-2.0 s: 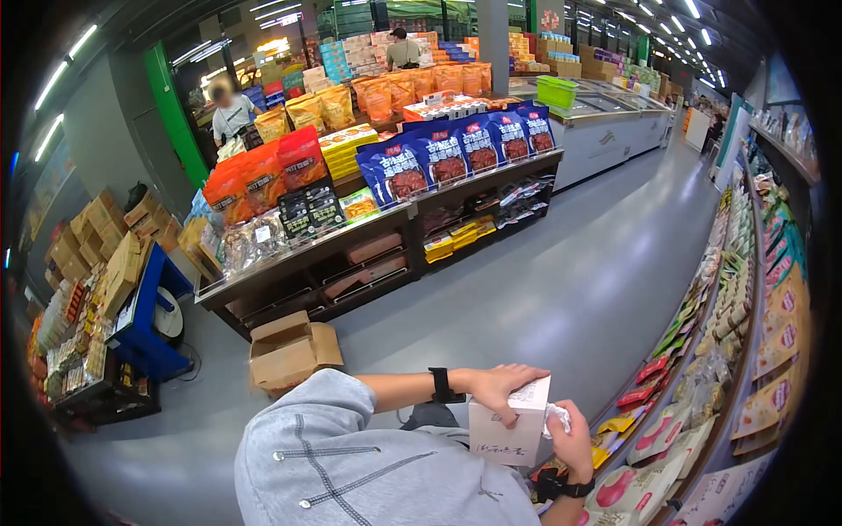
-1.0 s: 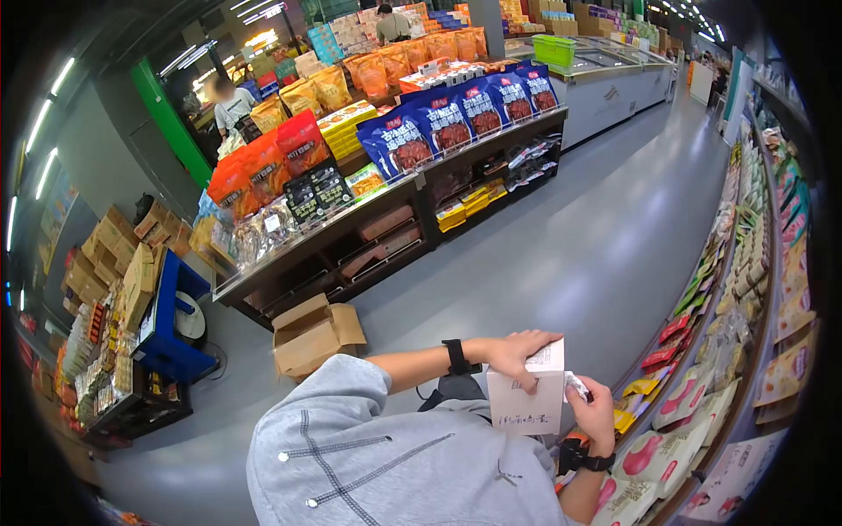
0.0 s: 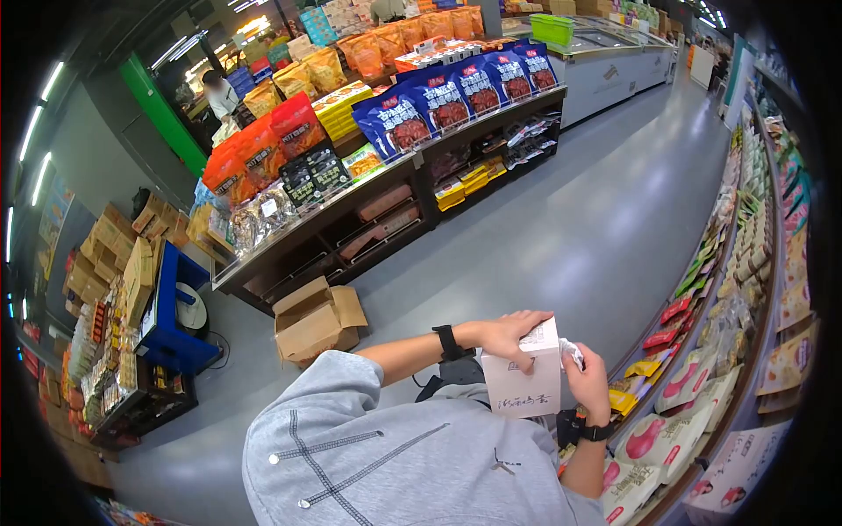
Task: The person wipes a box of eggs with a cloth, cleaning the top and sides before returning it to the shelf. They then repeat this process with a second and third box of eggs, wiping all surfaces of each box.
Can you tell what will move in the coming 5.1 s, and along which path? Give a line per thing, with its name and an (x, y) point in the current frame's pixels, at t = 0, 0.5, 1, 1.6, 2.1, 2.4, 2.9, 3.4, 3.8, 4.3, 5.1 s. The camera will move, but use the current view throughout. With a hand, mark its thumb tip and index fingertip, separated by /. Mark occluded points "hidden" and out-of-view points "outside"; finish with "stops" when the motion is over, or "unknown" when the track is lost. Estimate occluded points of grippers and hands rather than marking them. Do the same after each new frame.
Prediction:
pale pink egg box: (524, 373) (529, 371) (537, 368) (543, 369) (546, 371) (549, 374) (548, 371) (553, 371) (571, 374) stops
small white wiping cloth: (571, 352) (566, 367) (575, 377) (575, 389) (576, 397) (583, 392) (580, 393) (585, 394) (624, 361) (616, 360) (602, 358)
left hand: (525, 372)/(547, 314) (528, 371)/(554, 316) (505, 350)/(528, 296) (518, 378)/(535, 339) (519, 381)/(535, 339) (522, 381)/(540, 333) (525, 379)/(537, 329) (529, 382)/(542, 329) (545, 391)/(565, 330) (550, 389)/(568, 335) (554, 387)/(570, 334)
right hand: (566, 355)/(566, 352) (539, 387)/(565, 341) (547, 393)/(574, 342) (588, 362)/(587, 345) (593, 367)/(589, 348) (606, 364)/(589, 346) (601, 363)/(580, 350) (602, 365)/(584, 357) (627, 356)/(631, 348) (595, 369)/(598, 348) (612, 364)/(608, 353)

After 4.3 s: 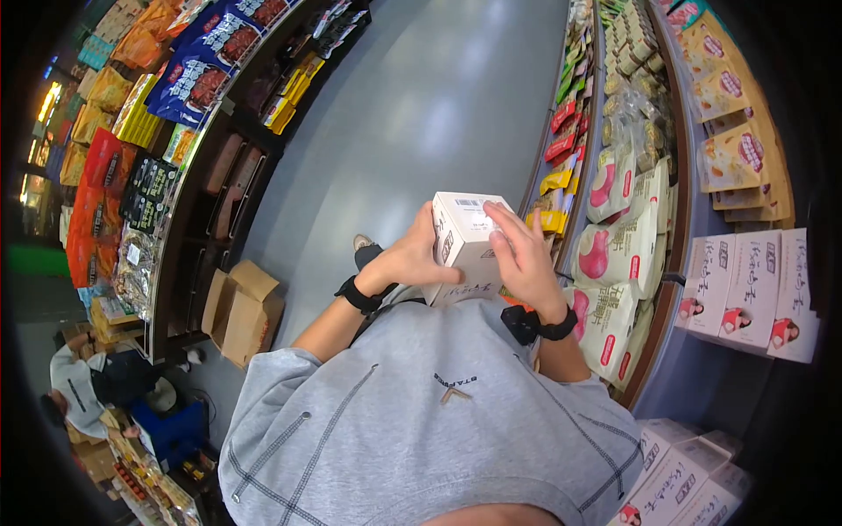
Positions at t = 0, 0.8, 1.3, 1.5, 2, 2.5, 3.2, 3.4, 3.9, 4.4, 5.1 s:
pale pink egg box: (468, 246) (473, 243) (477, 242) (477, 236) (495, 237) (496, 235) (498, 239) (498, 238) (496, 241) (488, 244) (501, 247)
small white wiping cloth: (520, 209) (502, 214) (504, 211) (499, 210) (519, 214) (518, 207) (507, 214) (526, 206) (520, 207) (500, 210) (527, 213)
left hand: (460, 276)/(448, 204) (463, 270)/(450, 201) (465, 263)/(453, 198) (469, 263)/(459, 197) (479, 266)/(476, 196) (482, 267)/(478, 194) (486, 269)/(483, 198) (481, 264)/(475, 197) (479, 264)/(473, 199) (480, 268)/(471, 204) (482, 279)/(480, 205)
right hand: (498, 235)/(490, 208) (518, 217)/(507, 205) (521, 212)/(510, 202) (518, 214)/(506, 200) (533, 219)/(523, 207) (535, 212)/(523, 201) (520, 220)/(509, 206) (536, 210)/(527, 200) (531, 212)/(525, 202) (517, 212)/(507, 200) (530, 219)/(526, 208)

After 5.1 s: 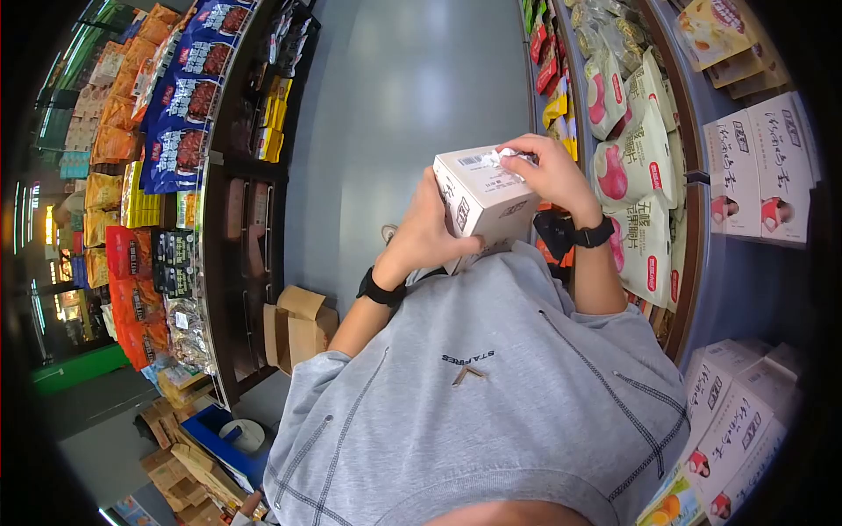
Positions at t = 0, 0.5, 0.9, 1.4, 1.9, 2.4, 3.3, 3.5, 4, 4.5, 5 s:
pale pink egg box: (487, 201) (481, 206) (472, 209) (456, 215) (454, 215) (456, 215) (465, 214) (465, 213) (478, 223) stops
small white wiping cloth: (504, 156) (482, 163) (486, 156) (475, 162) (475, 162) (480, 161) (494, 163) (492, 162) (499, 164) (503, 164) (491, 188)
left hand: (477, 240)/(450, 166) (472, 240)/(442, 171) (463, 234)/(430, 175) (380, 181)/(365, 165) (211, 234)/(222, 221) (228, 219)/(246, 202) (314, 146)/(345, 141) (341, 142)/(379, 139) (470, 204)/(455, 171) (475, 215)/(457, 172) (480, 225)/(462, 170)
right hand: (508, 161)/(502, 151) (485, 167)/(480, 159) (485, 161)/(474, 152) (471, 175)/(460, 159) (473, 174)/(468, 161) (477, 175)/(470, 160) (484, 179)/(475, 159) (482, 177)/(475, 160) (487, 169)/(481, 166) (498, 164)/(489, 162) (487, 191)/(484, 180)

